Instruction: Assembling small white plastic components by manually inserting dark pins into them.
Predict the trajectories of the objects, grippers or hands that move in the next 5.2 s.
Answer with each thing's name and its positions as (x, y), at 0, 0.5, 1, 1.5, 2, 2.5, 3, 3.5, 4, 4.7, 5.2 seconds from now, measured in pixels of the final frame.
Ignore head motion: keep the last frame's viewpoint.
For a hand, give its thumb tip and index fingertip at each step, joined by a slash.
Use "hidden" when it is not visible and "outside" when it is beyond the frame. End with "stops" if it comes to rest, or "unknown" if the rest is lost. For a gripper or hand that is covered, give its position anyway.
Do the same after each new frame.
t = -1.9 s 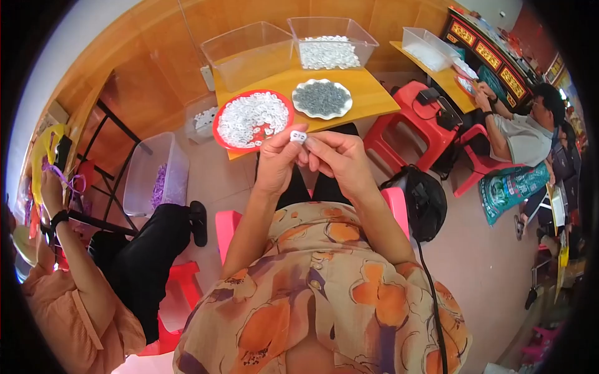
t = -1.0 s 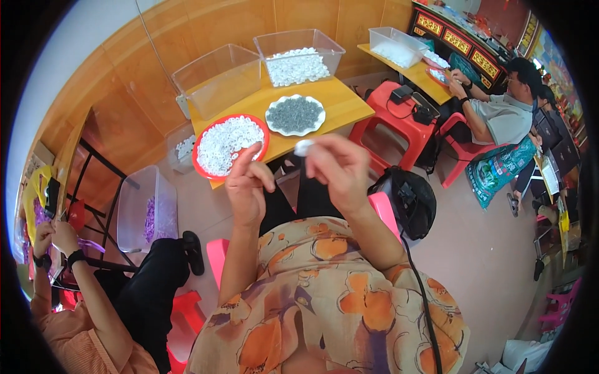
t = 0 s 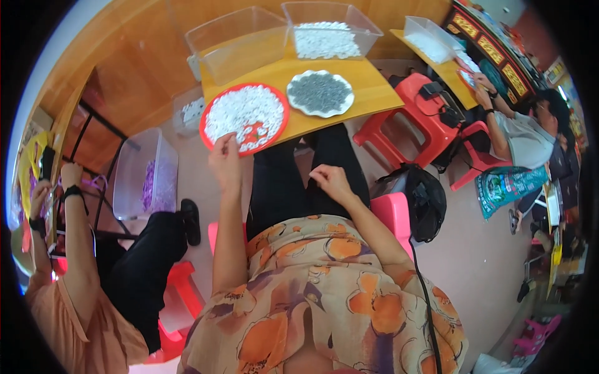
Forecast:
small white plastic component: hidden hidden hidden hidden (258, 144) (269, 152) (281, 152) (294, 153) (307, 154) (292, 149) (298, 142)
left hand: (234, 145)/(235, 142) (233, 156)/(231, 155) (229, 146)/(227, 147) (236, 152)/(234, 151) (251, 150)/(251, 143) (253, 148)/(260, 147) (268, 154)/(272, 149) (288, 168)/(292, 162) (302, 158)/(305, 153) (287, 149)/(289, 148) (295, 150)/(293, 144)
right hand: (312, 180)/(314, 180) (292, 192)/(295, 191) (243, 135)/(250, 133) (254, 139)/(256, 141) (259, 143)/(261, 144) (272, 150)/(270, 147) (292, 145)/(289, 142) (311, 122)/(315, 119) (331, 107)/(327, 104) (311, 123)/(309, 109) (303, 148)/(300, 133)

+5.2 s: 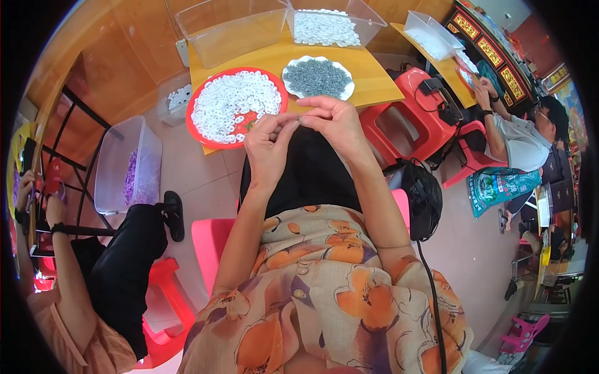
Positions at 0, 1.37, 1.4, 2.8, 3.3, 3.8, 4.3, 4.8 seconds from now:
right hand: (303, 128)/(299, 111) (316, 108)/(316, 91) (317, 106)/(317, 89) (310, 125)/(307, 121) (308, 128)/(307, 124) (308, 129)/(306, 126) (303, 129)/(300, 128) (308, 129)/(306, 127)

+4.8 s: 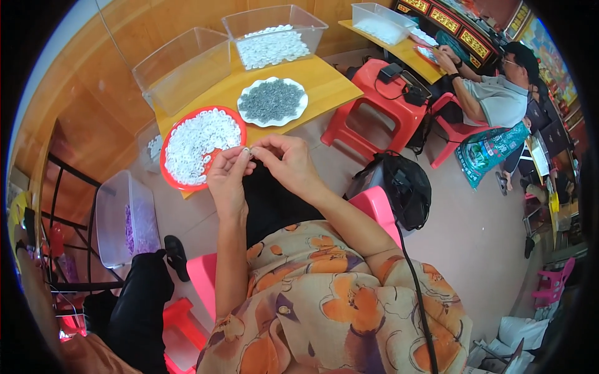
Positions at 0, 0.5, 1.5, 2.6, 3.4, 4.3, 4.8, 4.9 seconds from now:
small white plastic component: (247, 151) (246, 155) (158, 165) (189, 151) (201, 151) (199, 151) (210, 151) (210, 150)
left hand: (244, 160)/(243, 155) (244, 163)/(242, 158) (158, 175)/(159, 171) (183, 163)/(184, 158) (200, 160)/(197, 159) (198, 161)/(195, 159) (207, 160)/(202, 158) (208, 159)/(203, 158)
right hand: (257, 157)/(256, 156) (255, 161)/(251, 158) (205, 167)/(207, 163) (210, 145)/(203, 138) (212, 144)/(207, 137) (210, 149)/(209, 146) (216, 150)/(216, 146) (216, 152)/(217, 148)

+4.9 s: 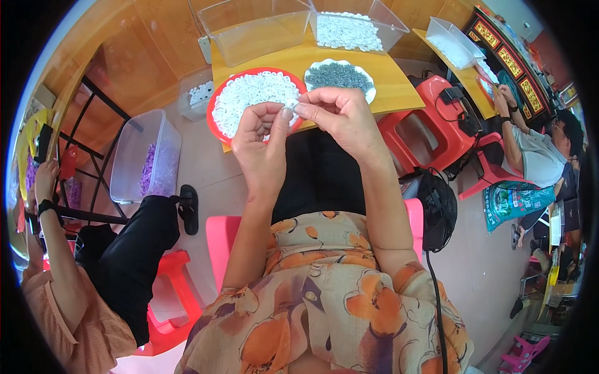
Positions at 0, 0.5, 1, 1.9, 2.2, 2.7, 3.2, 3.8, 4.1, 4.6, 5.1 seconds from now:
small white plastic component: (289, 110) (288, 109) (280, 113) (286, 111) (320, 114) (324, 114) (321, 127) (321, 124) (323, 122) hidden hidden
small white plastic cover piece: (293, 105) (289, 107) (280, 113) (286, 111) (320, 114) (324, 114) (321, 127) (321, 124) (323, 122) hidden hidden
left hand: (285, 120)/(279, 116) (283, 121)/(278, 114) (278, 124)/(288, 109) (285, 122)/(296, 108) (306, 127)/(308, 118) (318, 142)/(317, 133) (321, 140)/(325, 127) (321, 137)/(325, 123) (323, 137)/(323, 125) (326, 122)/(327, 120) (327, 118)/(330, 117)
right hand: (298, 115)/(297, 111) (298, 111)/(293, 116) (290, 120)/(285, 127) (296, 116)/(287, 121) (323, 119)/(322, 124) (328, 120)/(328, 124) (328, 131)/(328, 140) (328, 128)/(327, 139) (328, 127)/(328, 134) (332, 125)/(334, 130) (336, 124)/(336, 125)

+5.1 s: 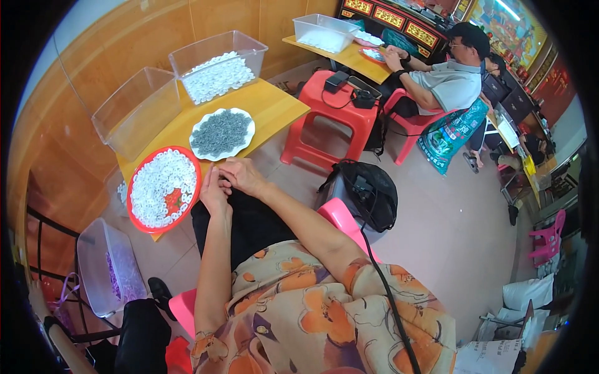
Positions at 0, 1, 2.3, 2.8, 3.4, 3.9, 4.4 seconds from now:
left hand: (215, 176)/(219, 173) (214, 178)/(219, 176) (195, 197)/(201, 184) (151, 206)/(162, 202) (129, 223)/(135, 219) (133, 221)/(137, 220) (137, 220)/(140, 219)
right hand: (222, 178)/(223, 179) (219, 181)/(221, 180) (199, 191)/(205, 203) (199, 97)/(198, 102) (177, 174)/(177, 171) (166, 194)/(165, 195) (164, 202)/(169, 199)

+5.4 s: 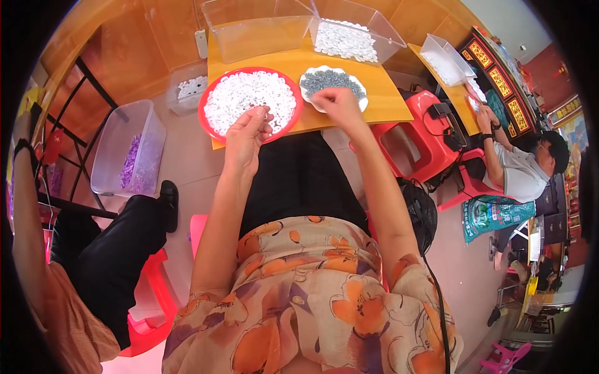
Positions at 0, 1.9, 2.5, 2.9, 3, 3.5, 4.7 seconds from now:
small white plastic component: (263, 109) (294, 117) (296, 117) (300, 120) (298, 120) (305, 120) (234, 101)
left hand: (259, 118)/(266, 117) (287, 125)/(290, 117) (290, 125)/(292, 117) (295, 130)/(295, 121) (294, 130)/(294, 121) (302, 130)/(301, 123) (231, 111)/(232, 107)
right hand: (311, 110)/(313, 109) (307, 130)/(304, 110) (309, 130)/(308, 109) (310, 130)/(319, 112) (308, 130)/(317, 114) (319, 131)/(320, 129) (321, 124)/(319, 121)

